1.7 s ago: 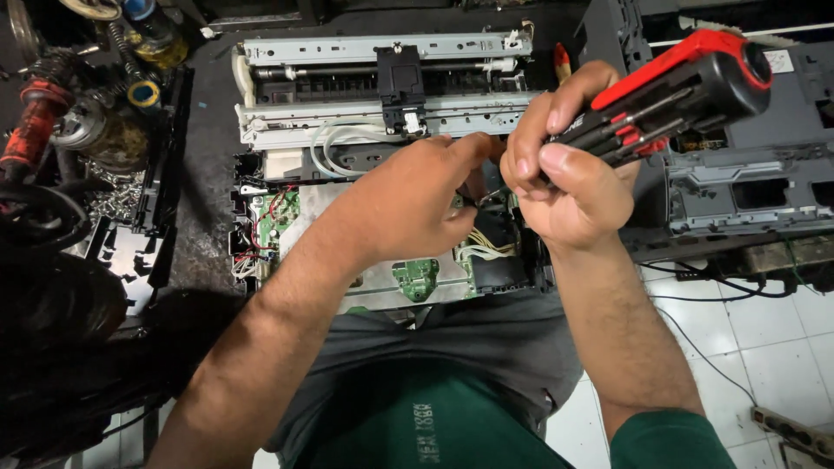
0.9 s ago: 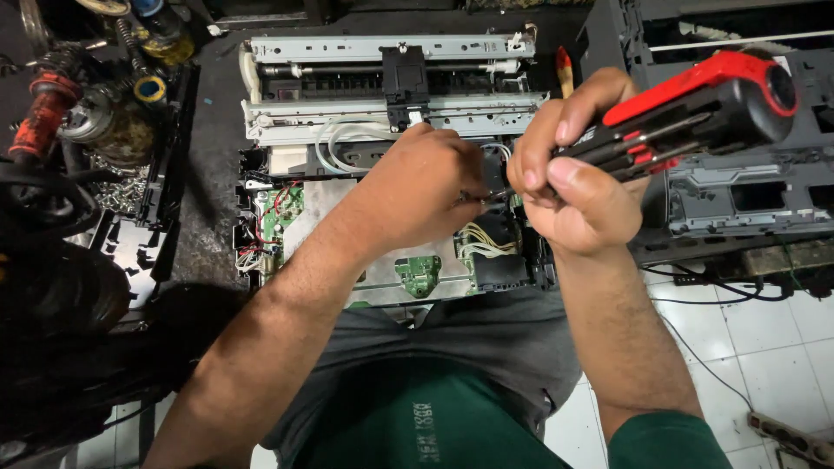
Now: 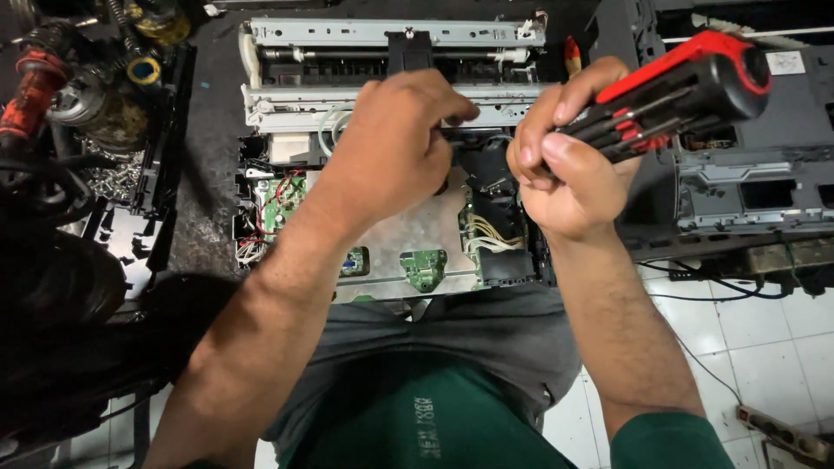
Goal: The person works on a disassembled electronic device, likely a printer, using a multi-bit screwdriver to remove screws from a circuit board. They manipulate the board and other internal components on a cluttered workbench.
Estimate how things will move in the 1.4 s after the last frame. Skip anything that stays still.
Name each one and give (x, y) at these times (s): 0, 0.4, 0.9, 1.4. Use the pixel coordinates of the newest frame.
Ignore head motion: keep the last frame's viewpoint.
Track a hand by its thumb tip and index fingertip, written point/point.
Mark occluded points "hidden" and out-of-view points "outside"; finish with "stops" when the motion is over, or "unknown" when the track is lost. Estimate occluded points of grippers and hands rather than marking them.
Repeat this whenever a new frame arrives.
red and black multi-bit screwdriver: (645, 111) (595, 103) (585, 103) (556, 105)
right hand: (547, 136)/(566, 117) (515, 128)/(530, 112) (503, 129)/(520, 114) (481, 140)/(499, 121)

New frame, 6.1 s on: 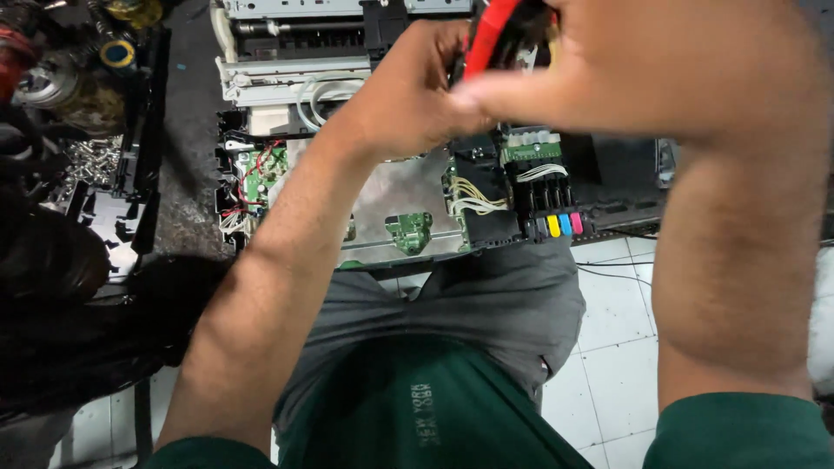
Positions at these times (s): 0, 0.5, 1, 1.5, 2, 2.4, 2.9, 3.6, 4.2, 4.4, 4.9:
red and black multi-bit screwdriver: (502, 39) (497, 58) (491, 42) (684, 59) (742, 156) (749, 165) (746, 182) (683, 184) (659, 168) (651, 163) (609, 154)
left hand: (489, 118)/(516, 91) (522, 100)/(525, 77) (522, 120)/(501, 103) (508, 162)/(498, 108) (445, 119)/(456, 126) (443, 120)/(454, 122) (470, 131)/(468, 108) (479, 243)/(449, 212) (492, 236)/(465, 219) (492, 238)/(463, 220) (488, 225)/(466, 217)

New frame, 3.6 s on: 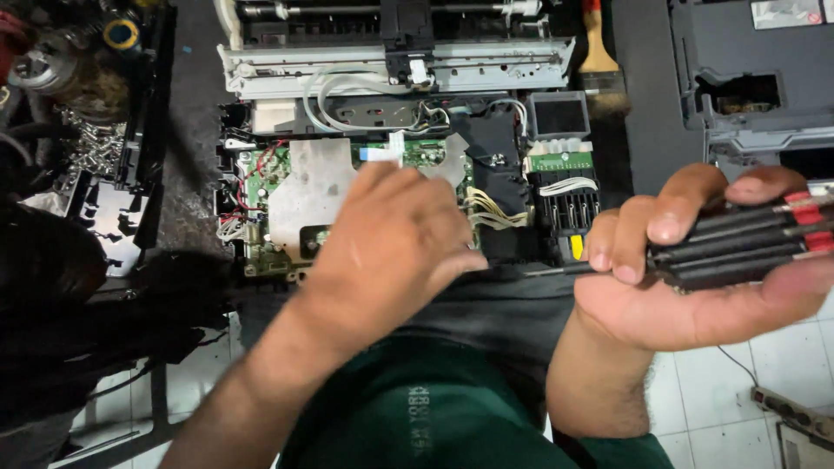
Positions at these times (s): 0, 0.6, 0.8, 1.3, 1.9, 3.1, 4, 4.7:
red and black multi-bit screwdriver: (749, 245) (732, 253) (722, 247) (671, 245) (656, 201) (643, 190) (601, 179) (594, 217)
small silver screw: hidden (480, 257) (481, 256) (478, 250) (478, 241) hidden hidden hidden
left hand: (492, 274)/(461, 237) (508, 272)/(478, 251) (508, 273)/(476, 252) (505, 258)/(480, 247) (501, 261)/(482, 229) (475, 241)/(455, 218) (475, 241)/(453, 217) (550, 244)/(564, 217)
right hand: (812, 274)/(731, 194) (813, 313)/(722, 201) (816, 309)/(718, 197) (744, 311)/(648, 203) (714, 248)/(612, 173) (685, 217)/(610, 167) (601, 206)/(553, 169) (491, 225)/(547, 180)

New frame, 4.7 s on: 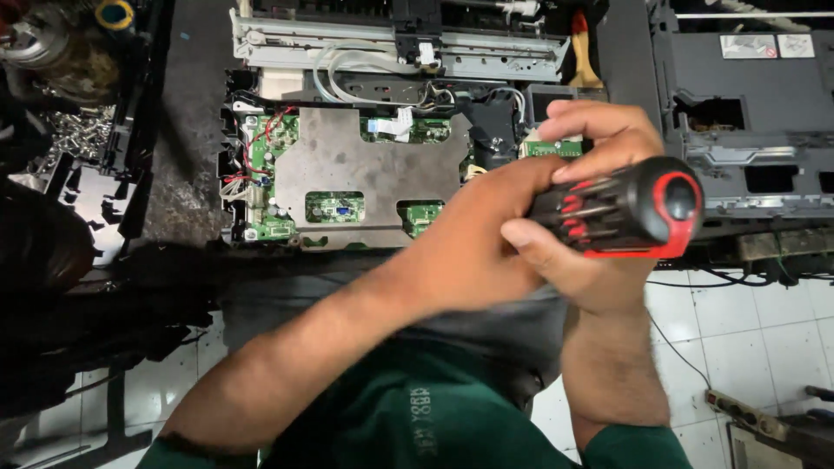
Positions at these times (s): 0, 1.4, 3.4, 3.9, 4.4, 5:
red and black multi-bit screwdriver: (606, 212) (539, 151) (621, 152) (594, 157) (589, 152) (583, 185)
left hand: (562, 239)/(575, 214) (543, 208)/(504, 169) (599, 243)/(601, 167) (557, 225)/(584, 167) (585, 236)/(579, 178) (544, 232)/(569, 206)
right hand: (511, 218)/(564, 178) (528, 211)/(507, 64) (708, 215)/(780, 188) unknown

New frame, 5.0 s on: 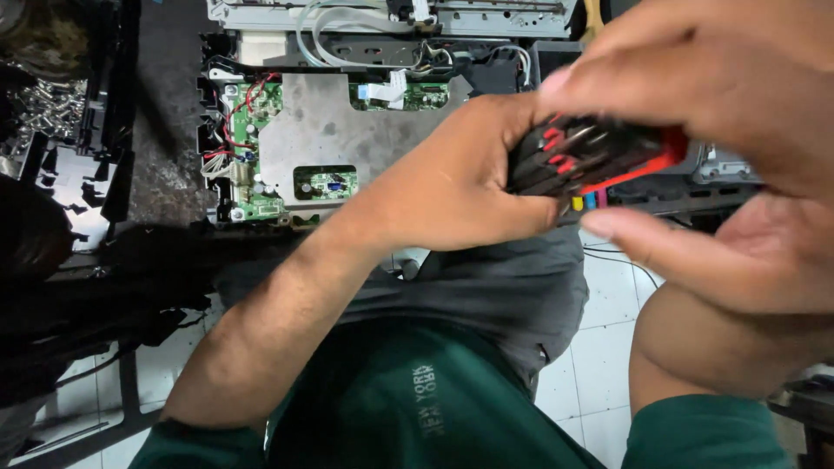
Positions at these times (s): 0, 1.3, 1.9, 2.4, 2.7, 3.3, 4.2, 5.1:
red and black multi-bit screwdriver: (593, 150) (591, 141) (585, 110) outside outside outside outside (561, 254)
left hand: (550, 202)/(578, 174) (588, 213)/(588, 182) (556, 218)/(562, 97) (484, 107)/(493, 90) (467, 80)/(498, 104) (467, 96)/(496, 108) (532, 28)/(532, 38) (96, 188)/(148, 176)
right hand: (564, 208)/(656, 33) (555, 226)/(593, 81) (550, 160)/(585, 65) outside outside outside outside (587, 266)/(519, 283)

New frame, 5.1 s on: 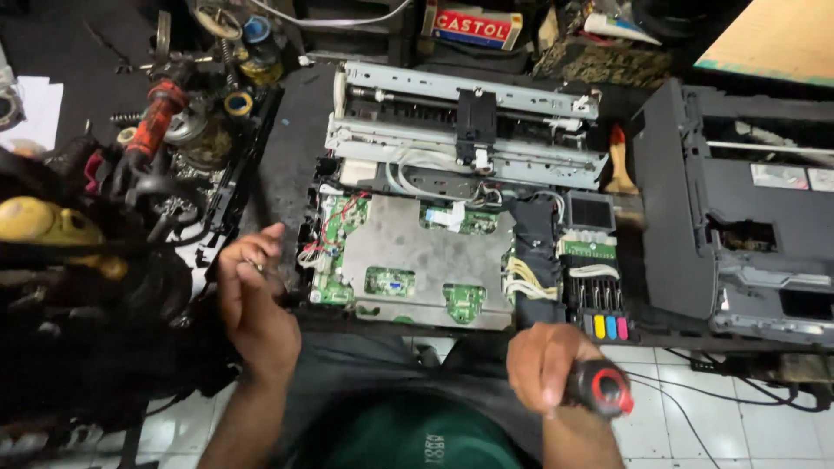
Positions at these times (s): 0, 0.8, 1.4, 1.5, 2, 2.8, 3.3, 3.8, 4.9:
red and black multi-bit screwdriver: (589, 383) (572, 330) (553, 272) (534, 250) (462, 192) (455, 179) (447, 194) (429, 188) (422, 206)
small silver screw: (257, 266) hidden hidden hidden hidden hidden (374, 278) (368, 266) (298, 270)
left hand: (241, 272)/(267, 261) (211, 219)/(224, 232) (240, 227)/(256, 228) (246, 236)/(260, 232) (257, 251)/(260, 251) (330, 260)/(319, 253) (366, 272)/(366, 263) (366, 271)/(366, 263) (348, 282)/(349, 258)
right hand: (612, 399)/(550, 402) (599, 359)/(548, 310) (611, 295)/(576, 210) (592, 269)/(557, 187) (509, 193)/(449, 148) (514, 189)/(438, 127) (500, 208)/(438, 146) (482, 212)/(419, 145) (474, 229)/(408, 158)

